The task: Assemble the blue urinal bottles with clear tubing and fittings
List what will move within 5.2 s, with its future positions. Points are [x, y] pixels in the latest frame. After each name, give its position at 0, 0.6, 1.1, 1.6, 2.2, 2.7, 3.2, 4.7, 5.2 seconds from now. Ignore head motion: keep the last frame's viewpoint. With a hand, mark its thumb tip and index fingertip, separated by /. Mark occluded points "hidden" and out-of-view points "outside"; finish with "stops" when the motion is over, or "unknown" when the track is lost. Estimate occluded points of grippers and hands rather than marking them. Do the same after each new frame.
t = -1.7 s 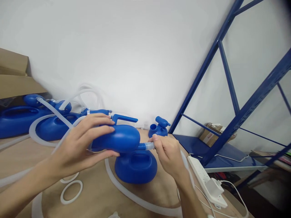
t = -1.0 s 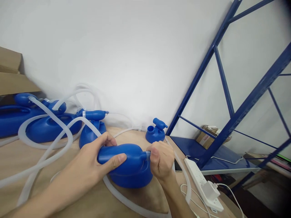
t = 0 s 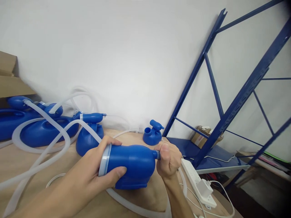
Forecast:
blue urinal receiver cup with white rim: [130, 162] [120, 145] [124, 147] [120, 144] [121, 143] [121, 142] [114, 132] [128, 135] [123, 132]
blue urinal bottle: [130, 183] [130, 183] [130, 183] [130, 183] [130, 183] [130, 183] [130, 183] [125, 158] [122, 148]
clear corrugated tube with cap: [161, 155] [159, 148] [158, 147] [158, 149] [149, 143] [154, 147] [153, 152] [95, 205] [95, 205]
left hand: [123, 160]/[119, 148] [109, 150]/[112, 130] [117, 154]/[116, 137] [111, 145]/[111, 132] [114, 143]/[113, 132] [112, 146]/[113, 129] [114, 141]/[109, 124] [128, 147]/[128, 129] [107, 141]/[109, 136]
right hand: [165, 146]/[153, 157] [152, 150]/[147, 140] [151, 146]/[147, 136] [148, 146]/[150, 132] [150, 145]/[144, 135] [146, 144]/[147, 139] [142, 152]/[145, 128] outside/[115, 210] outside

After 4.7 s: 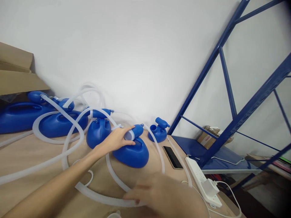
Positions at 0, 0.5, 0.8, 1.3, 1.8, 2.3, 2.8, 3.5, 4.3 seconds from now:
blue urinal receiver cup with white rim: [135, 131] [129, 129] stops
blue urinal bottle: [132, 153] [129, 144] stops
blue urinal bottle with receiver cup: [158, 133] [158, 133] [158, 133] [158, 133] [157, 131] [168, 146] [167, 147] [122, 176] [126, 167]
white plastic ring: [77, 163] [77, 163] [86, 167] [93, 167] [92, 164] [92, 169] [103, 159] [94, 125] [98, 130]
white plastic ring: [86, 178] [86, 178] [86, 178] [89, 175] [88, 172] [90, 173] [104, 162] [102, 126] [104, 134]
clear lid with strap: [115, 215] [122, 214] [136, 162] [136, 165] stops
left hand: [135, 143]/[135, 126] [115, 137]/[116, 132] [88, 174]/[87, 166] [88, 174]/[88, 171] [82, 173]/[85, 169] [83, 178]/[85, 173] [95, 168]/[96, 165] [98, 130]/[102, 130] [96, 143]/[96, 145]
right hand: outside/[123, 200] outside/[108, 208] [139, 168]/[130, 159] [154, 142]/[156, 136] [153, 135]/[157, 130] [155, 141]/[154, 140] [170, 139]/[173, 141] [140, 153]/[142, 147] [140, 150]/[141, 146]

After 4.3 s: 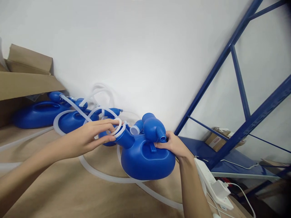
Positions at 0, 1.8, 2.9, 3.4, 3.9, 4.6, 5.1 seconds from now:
blue urinal bottle with receiver cup: [148, 157] [163, 158] [160, 159] [158, 161] [191, 151] [184, 152] [183, 151]
clear corrugated tube with cap: [116, 180] [116, 180] [116, 180] [116, 180] [116, 180] [152, 180] [151, 129]
white plastic ring: [116, 127] [107, 161] stops
white plastic ring: [121, 130] [137, 125] [117, 155] [151, 130] [163, 122] [162, 130] [170, 129]
left hand: [114, 138]/[112, 140] [120, 144]/[118, 147] [116, 161]/[128, 128] [122, 128]/[126, 119] [146, 170]/[146, 158] [147, 187]/[146, 183] [145, 130]/[140, 136]
right hand: [151, 146]/[152, 144] [166, 143]/[162, 139] unknown

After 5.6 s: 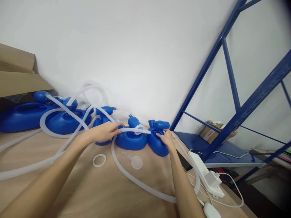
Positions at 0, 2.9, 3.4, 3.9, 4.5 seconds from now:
blue urinal bottle with receiver cup: hidden [159, 141] [159, 141] [158, 141] [174, 151]
clear corrugated tube with cap: [125, 130] [112, 140] [109, 168] stops
clear corrugated tube with cap: [143, 186] [124, 145] [133, 134] [77, 143] [80, 147]
left hand: [124, 129]/[126, 128] [107, 142]/[113, 136] [132, 142]/[134, 130] [119, 110]/[116, 119] [127, 127]/[126, 117]

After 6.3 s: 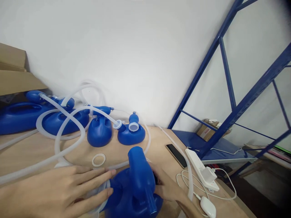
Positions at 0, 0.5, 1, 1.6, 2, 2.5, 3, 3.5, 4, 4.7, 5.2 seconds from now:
blue urinal bottle with receiver cup: [134, 194] [133, 187] [131, 194] [133, 190] stops
clear corrugated tube with cap: [93, 203] [100, 187] [104, 176] [107, 167] [107, 166] [108, 167] [107, 167] [72, 170] [78, 167] [81, 167] [78, 169]
right hand: [142, 189]/[137, 171] [140, 186]/[139, 173] [139, 179]/[141, 173] [139, 175]/[139, 168] [140, 173]/[142, 170] [140, 174]/[146, 172] [141, 174]/[145, 171] [142, 175]/[145, 172] [142, 173]/[141, 169] [142, 175]/[142, 173] [141, 175]/[143, 173]

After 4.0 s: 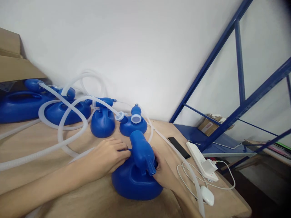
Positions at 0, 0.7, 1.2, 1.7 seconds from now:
left hand: [129, 156]/[127, 159] [126, 155]/[123, 158] [125, 159]/[120, 162] [125, 156]/[124, 160]

